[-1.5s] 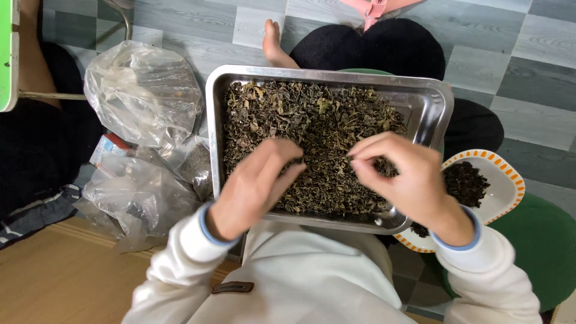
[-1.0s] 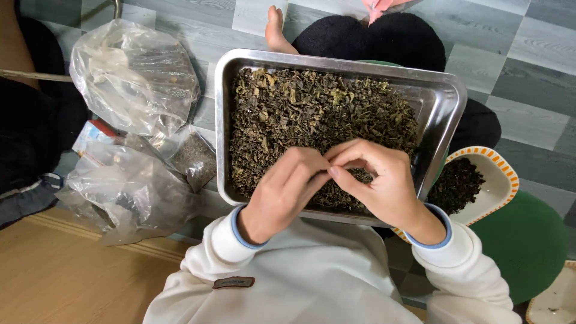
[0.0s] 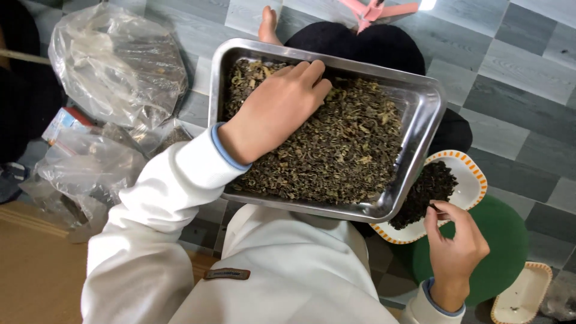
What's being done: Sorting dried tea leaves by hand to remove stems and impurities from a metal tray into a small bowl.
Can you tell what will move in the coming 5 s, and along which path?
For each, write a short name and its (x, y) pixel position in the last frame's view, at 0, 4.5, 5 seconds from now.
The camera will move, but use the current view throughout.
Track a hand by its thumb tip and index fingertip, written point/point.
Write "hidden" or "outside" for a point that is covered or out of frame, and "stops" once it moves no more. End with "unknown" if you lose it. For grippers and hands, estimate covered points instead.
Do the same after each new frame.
left hand: (303, 92)/(309, 98) (308, 195)/(308, 189) (305, 199)/(299, 190)

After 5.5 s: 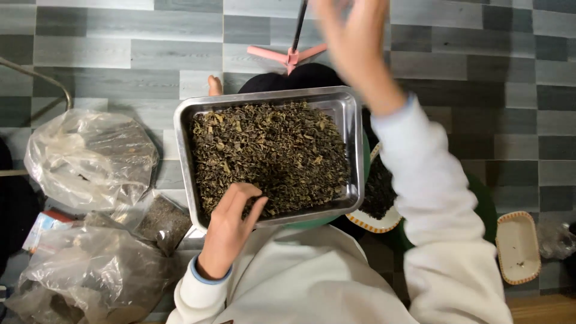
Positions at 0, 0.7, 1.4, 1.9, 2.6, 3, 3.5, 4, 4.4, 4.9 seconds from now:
left hand: (267, 203)/(261, 195) (270, 217)/(270, 212) (242, 202)/(237, 183) (237, 205)/(238, 190) (230, 193)/(224, 187) (226, 182)/(217, 179) (232, 177)/(225, 176) (258, 175)/(252, 167) (245, 173)/(249, 169) (245, 181)/(243, 182)

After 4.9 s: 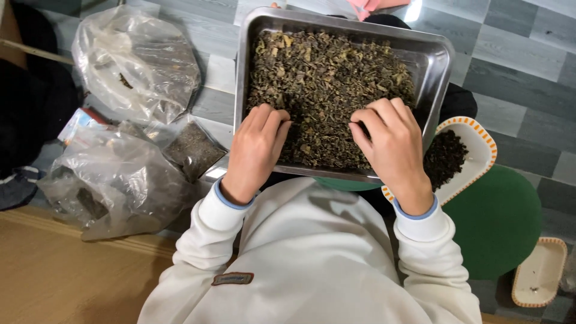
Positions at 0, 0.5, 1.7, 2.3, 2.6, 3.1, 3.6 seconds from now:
small dried tea stem: hidden hidden hidden hidden (378, 95) (397, 110) (442, 142)
left hand: (288, 119)/(287, 119) (305, 119)/(299, 115) (294, 130)/(294, 125) (291, 135)/(288, 134) (289, 135)/(285, 130) (255, 83)/(254, 77) (287, 70)/(283, 65)
right hand: (353, 121)/(356, 121) (416, 146)/(418, 148) (400, 108)/(401, 100) (381, 99)/(383, 89) (380, 99)/(384, 94) (398, 106)/(403, 113) (447, 144)/(445, 144)

